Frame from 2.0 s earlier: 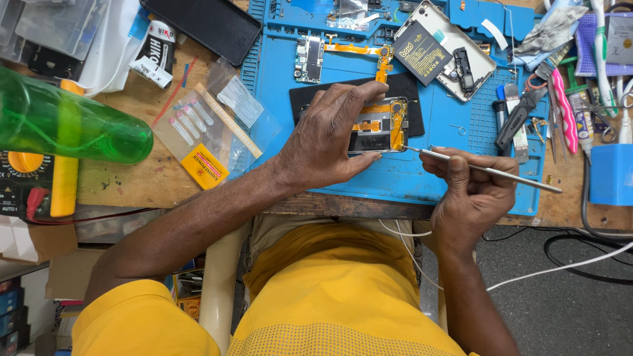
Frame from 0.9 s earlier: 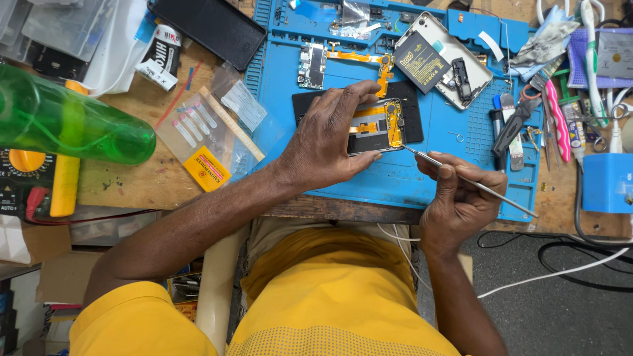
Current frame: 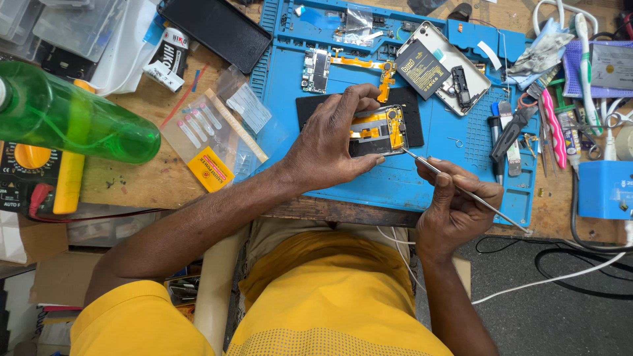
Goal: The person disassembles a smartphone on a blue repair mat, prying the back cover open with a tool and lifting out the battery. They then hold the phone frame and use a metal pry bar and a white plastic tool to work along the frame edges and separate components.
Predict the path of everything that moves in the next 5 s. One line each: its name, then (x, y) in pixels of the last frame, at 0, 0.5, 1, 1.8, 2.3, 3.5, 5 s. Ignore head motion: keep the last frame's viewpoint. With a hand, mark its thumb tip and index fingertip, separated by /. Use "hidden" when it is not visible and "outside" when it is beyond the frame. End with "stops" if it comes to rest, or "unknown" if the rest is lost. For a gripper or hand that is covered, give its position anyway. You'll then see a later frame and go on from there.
phone frame with orange flex cables: (364, 133) (348, 134) (343, 140) (352, 134) (354, 133) stops
long metal tweezers: (467, 192) (502, 146) (490, 132) (392, 168) (397, 170) (396, 173) (402, 175)
left hand: (379, 162)/(376, 94) (373, 161)/(377, 103) (389, 112)/(389, 113) (351, 171)/(347, 161) (349, 155)/(350, 146) (350, 153)/(354, 143) (350, 147)/(360, 134)
right hand: (441, 174)/(459, 179) (488, 139)/(470, 142) (470, 133)/(447, 137) (393, 157)/(388, 145) (392, 151)/(393, 142) (396, 148)/(392, 141) (396, 142)/(395, 132)

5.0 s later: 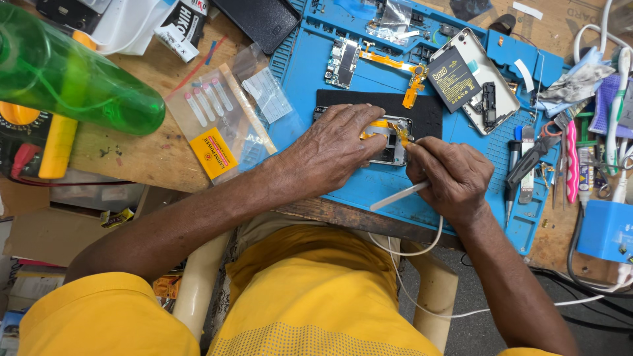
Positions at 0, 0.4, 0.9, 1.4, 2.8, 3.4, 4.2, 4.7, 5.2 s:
long metal tweezers: (411, 190) (414, 195) (420, 150) (424, 156) (442, 131) (442, 127) (439, 122) (441, 118) (442, 127)
left hand: (362, 152)/(376, 140) (366, 169)/(375, 121) (338, 162)/(346, 106) (338, 165)/(346, 119) (337, 167)/(346, 121) (337, 167)/(347, 122) (337, 166)/(345, 121) (336, 164)/(346, 120) (338, 162)/(351, 118)
right hand: (410, 154)/(413, 145) (403, 166)/(409, 153) (404, 141)/(412, 126) (409, 153)/(419, 133) (405, 149)/(425, 128) (409, 138)/(421, 122) stops

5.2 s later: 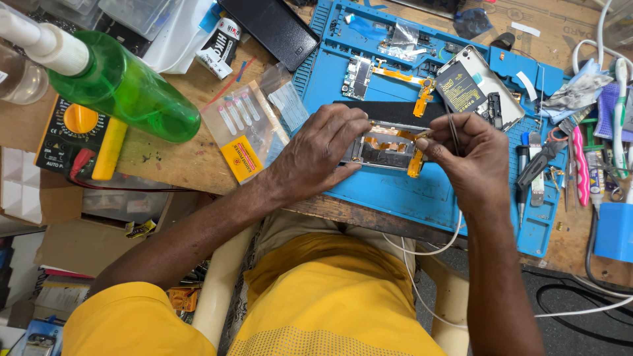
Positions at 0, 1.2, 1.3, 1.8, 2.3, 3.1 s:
long metal tweezers: (453, 132) (434, 139) (427, 144) (436, 160) (406, 131) (415, 134)
left hand: (355, 166)/(368, 124) (399, 132)/(395, 123) (404, 131)/(402, 118) (390, 123)/(397, 123) (352, 161)/(362, 102) (353, 168)/(359, 118)
right hand: (420, 143)/(430, 127) (410, 154)/(425, 121) (406, 162)/(421, 127) (424, 142)/(429, 133) (415, 135)/(402, 125) (417, 124)/(408, 122)

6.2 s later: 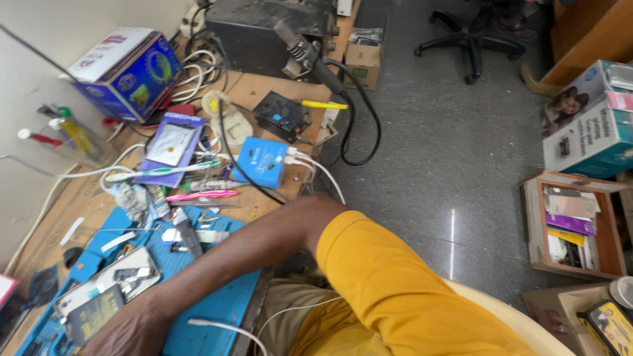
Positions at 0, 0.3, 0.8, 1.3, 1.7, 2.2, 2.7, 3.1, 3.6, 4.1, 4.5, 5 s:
long metal tweezers: hidden outside (158, 352) (152, 355) (150, 352) (139, 350) (141, 351) outside outside outside (196, 336) (190, 332)

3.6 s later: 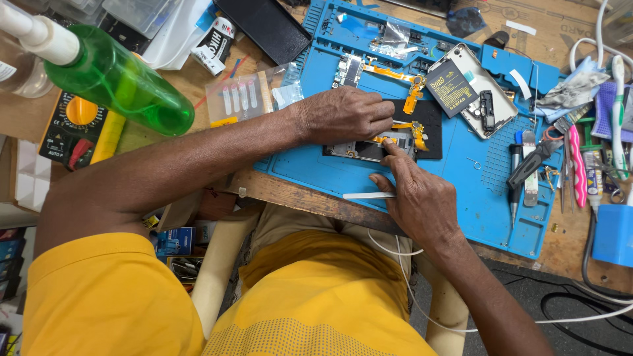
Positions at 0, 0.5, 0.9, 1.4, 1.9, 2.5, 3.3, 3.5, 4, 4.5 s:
long metal tweezers: (382, 195) (381, 195) (427, 185) (477, 204) (442, 202) (435, 195) (430, 196) (425, 197) (417, 200) (434, 182)
clear parts bag with orange label: (238, 100) (224, 104) (224, 130) (224, 175) stops
small clear bag with white label: (287, 94) (264, 90) (269, 143) (274, 202) stops
left hand: (374, 127)/(374, 121) (359, 126)/(355, 114) (342, 153)/(343, 112) (352, 158)/(360, 135) (351, 157)/(356, 143) stops
right hand: (373, 178)/(389, 160) (374, 177)/(387, 149) (423, 160)/(418, 149) (444, 173)/(438, 162) (397, 173)/(401, 161) (390, 171)/(392, 157) (388, 168)/(390, 155) (385, 167)/(387, 157) (381, 166)/(383, 159) (386, 164)/(390, 153)

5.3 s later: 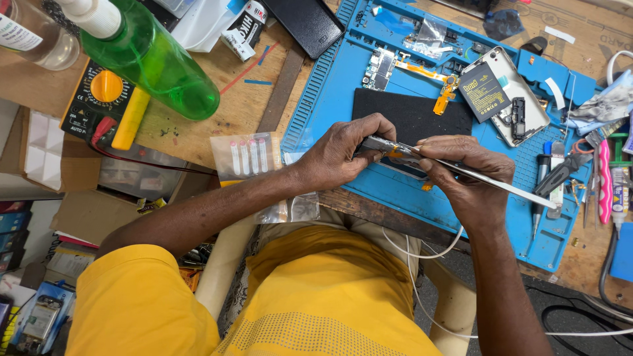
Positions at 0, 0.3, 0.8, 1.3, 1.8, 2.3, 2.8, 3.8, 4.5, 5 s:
long metal tweezers: (478, 175) (477, 172) (478, 169) (480, 166) (471, 174) (470, 175) (468, 181) (468, 169) (466, 176) (460, 175)
right hand: (422, 161)/(425, 150) (422, 161)/(426, 149) (429, 160)/(429, 147) (426, 163)/(434, 146) (420, 166)/(430, 158) (422, 166)/(432, 158) (422, 169)/(430, 163) (426, 166)/(434, 155) (420, 168)/(428, 159) (419, 168)/(427, 160)

